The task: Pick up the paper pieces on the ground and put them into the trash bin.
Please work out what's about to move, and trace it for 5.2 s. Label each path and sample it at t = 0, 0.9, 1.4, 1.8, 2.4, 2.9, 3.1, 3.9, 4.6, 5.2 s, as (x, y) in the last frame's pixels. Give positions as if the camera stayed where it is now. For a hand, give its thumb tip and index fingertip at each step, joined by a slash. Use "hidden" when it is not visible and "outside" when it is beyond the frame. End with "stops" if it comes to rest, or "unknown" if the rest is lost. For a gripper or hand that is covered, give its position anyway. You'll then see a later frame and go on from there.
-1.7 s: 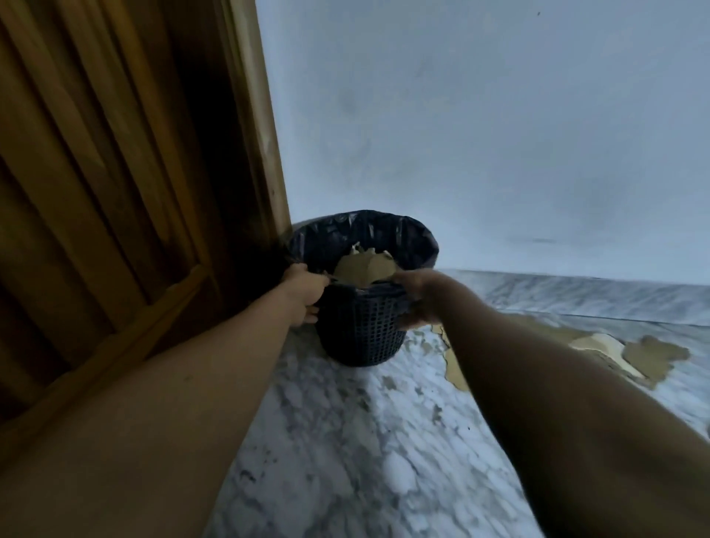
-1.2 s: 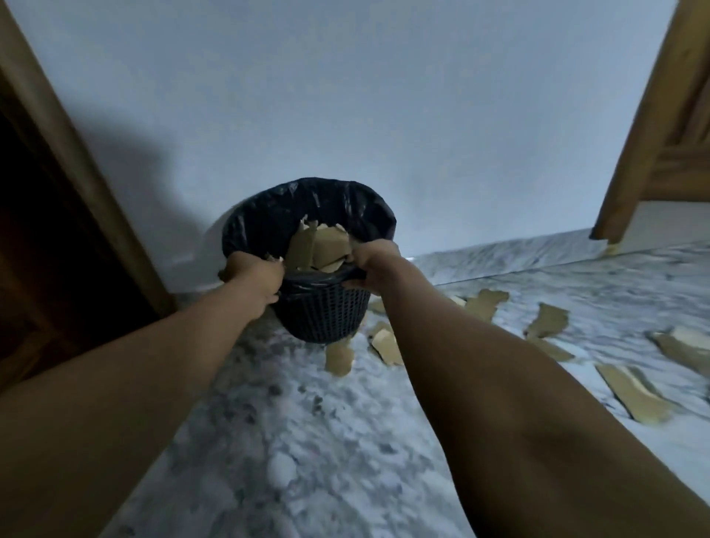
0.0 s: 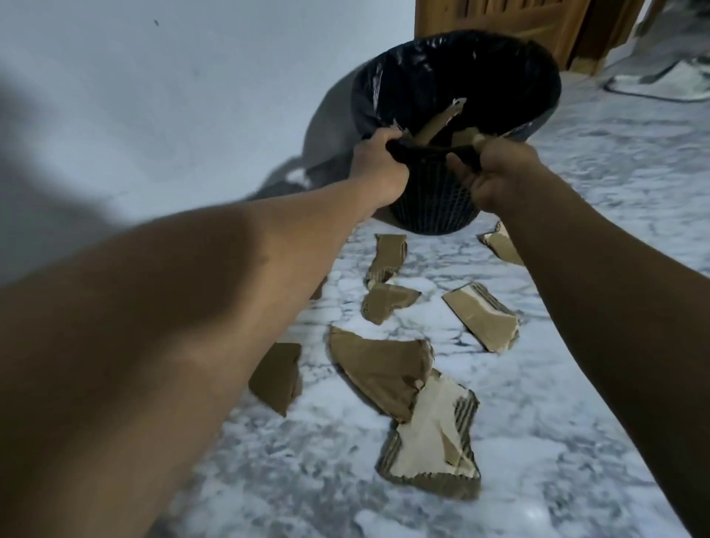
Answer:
black trash bin with liner: (449, 128) (436, 146) stops
bunch of torn cardboard pieces: (405, 399) (415, 409) (493, 421) (519, 449) (555, 406) (585, 368) (583, 361) (574, 355) (525, 273) (516, 269)
bunch of torn cardboard pieces: (484, 316) (497, 329) (596, 333) (598, 356) (624, 379) (704, 409) (695, 437) (687, 404) (652, 403) (649, 396)
left hand: (393, 169)/(399, 132) (394, 373)/(397, 351) (507, 389)/(482, 382) (527, 443)/(494, 352) (552, 396)/(542, 348) (598, 374)/(597, 310) (601, 365)/(596, 298) (591, 364)/(584, 310) (528, 286)/(539, 226) (520, 276)/(532, 208)
right hand: (469, 143)/(468, 142) (495, 348)/(520, 319) (579, 321)/(601, 314) (583, 359)/(616, 331) (595, 386)/(636, 352) (704, 391)/outside (676, 415)/(709, 409) (659, 375)/(694, 375) (624, 382)/(646, 381) (619, 376)/(634, 369)

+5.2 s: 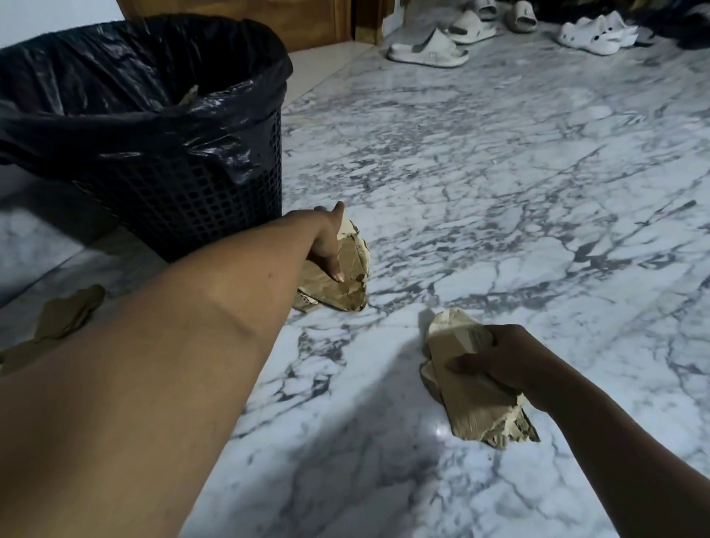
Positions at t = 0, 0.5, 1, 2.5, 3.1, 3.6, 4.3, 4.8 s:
bunch of torn cardboard pieces: (336, 272) (338, 308) (296, 385) (12, 35) outside hidden hidden hidden
bunch of torn cardboard pieces: (473, 379) (465, 382) (421, 436) (106, 51) (32, 84) hidden hidden hidden
bunch of torn cardboard pieces: (164, 403) (164, 403) (164, 403) (164, 403) (164, 403) (160, 405) (118, 492) outside
left hand: (341, 280)/(338, 197) (338, 313)/(324, 277) (292, 362)/(290, 330) outside outside outside outside outside
right hand: (446, 368)/(458, 351) (438, 363)/(462, 352) (390, 414)/(419, 388) outside outside/(1, 214) (120, 453)/(143, 438) (100, 507)/(93, 500) outside

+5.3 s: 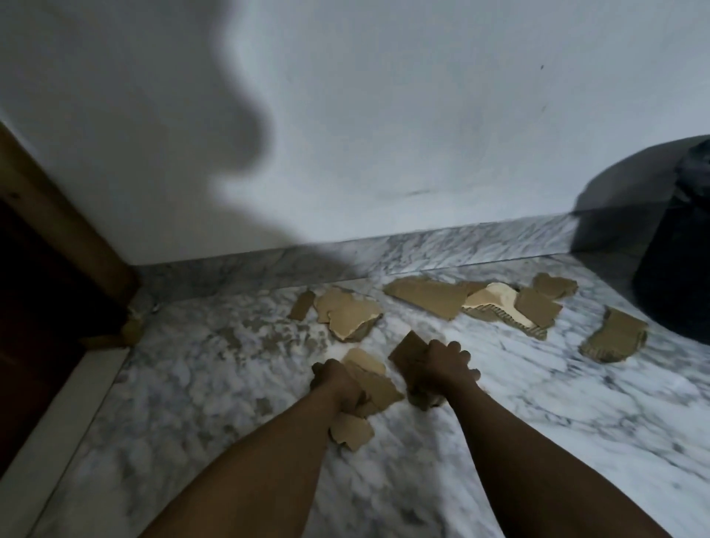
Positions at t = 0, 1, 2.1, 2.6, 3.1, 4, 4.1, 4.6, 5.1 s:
bunch of torn cardboard pieces: (364, 390) (353, 330) (306, 319) (354, 308) (425, 318) (430, 336) (428, 336) (467, 353) (472, 336)
bunch of torn cardboard pieces: (415, 366) (417, 383) (331, 340) (417, 339) (475, 333) (480, 355) (466, 349) (543, 383) (535, 344)
left hand: (361, 388)/(336, 369) (352, 317)/(343, 316) (313, 315)/(297, 311) (359, 311)/(351, 301) (424, 318)/(421, 277) (425, 340)/(423, 319) (426, 343)/(410, 317) (463, 357)/(450, 330) (467, 337)/(460, 333)
right hand: (421, 369)/(431, 354) (407, 385)/(421, 376) (338, 328)/(341, 314) (419, 343)/(425, 328) (487, 338)/(478, 306) (471, 363)/(480, 334) (469, 356)/(473, 337) (546, 377)/(552, 369) (529, 348)/(544, 326)

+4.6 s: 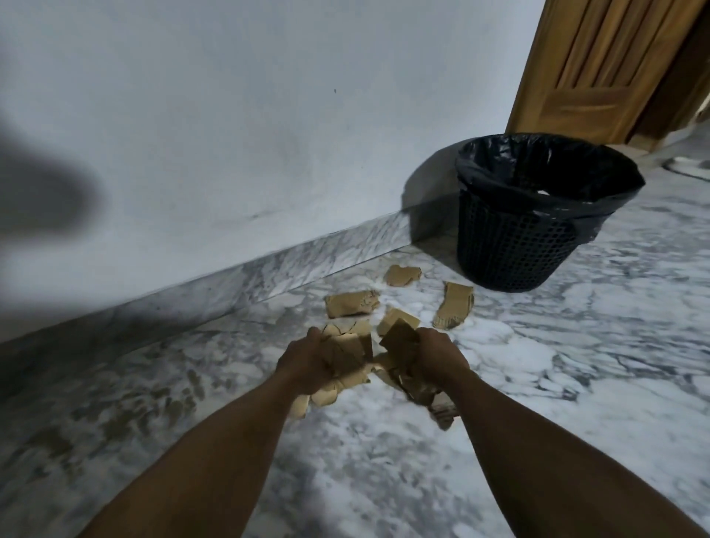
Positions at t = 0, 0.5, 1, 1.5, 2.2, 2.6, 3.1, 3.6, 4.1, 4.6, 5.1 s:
bunch of torn cardboard pieces: (341, 361) (337, 345) (353, 327) (369, 317) (436, 292) (411, 229) (499, 89) (518, 159) (515, 198) stops
bunch of torn cardboard pieces: (408, 364) (400, 330) (434, 307) (450, 323) (471, 336) (461, 233) (577, 121) (574, 160) (566, 185) stops
left hand: (338, 365)/(323, 343) (340, 344)/(335, 342) (363, 336)/(366, 317) (382, 321)/(378, 307) (429, 292)/(419, 275) (418, 199)/(414, 203) (513, 80)/(507, 84) (537, 139)/(495, 123) (522, 191)/(513, 203) (518, 167)/(506, 165) (495, 173)/(485, 163)
right hand: (408, 358)/(412, 350) (394, 336)/(403, 312) (443, 299)/(451, 289) (441, 321)/(456, 309) (474, 320)/(486, 315) (450, 219)/(460, 218) (583, 80)/(591, 90) (589, 115)/(613, 117) (534, 205)/(551, 210) (589, 171)/(608, 173) (583, 187)/(624, 177)

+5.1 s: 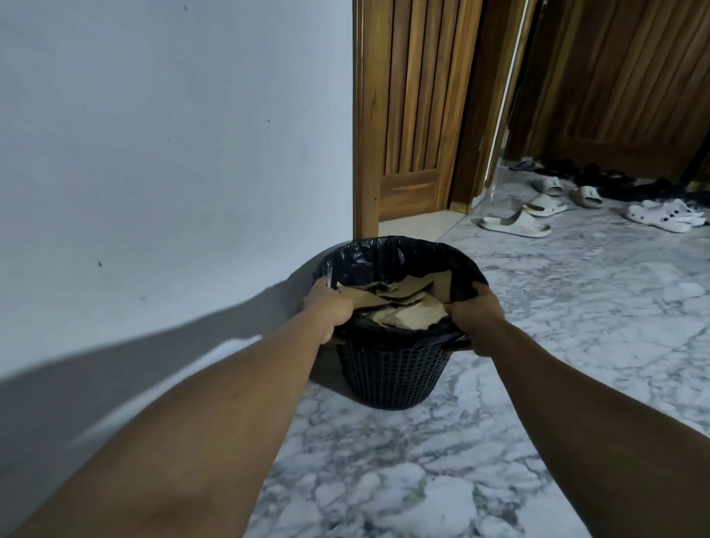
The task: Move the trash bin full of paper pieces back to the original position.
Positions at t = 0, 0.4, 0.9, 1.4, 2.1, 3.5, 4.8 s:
black trash bin with liner: (397, 322) (440, 288) outside hidden outside outside outside
left hand: (354, 299)/(341, 284) (387, 287)/(379, 258) outside unknown
right hand: (441, 304)/(470, 283) (490, 290)/(520, 278) outside unknown

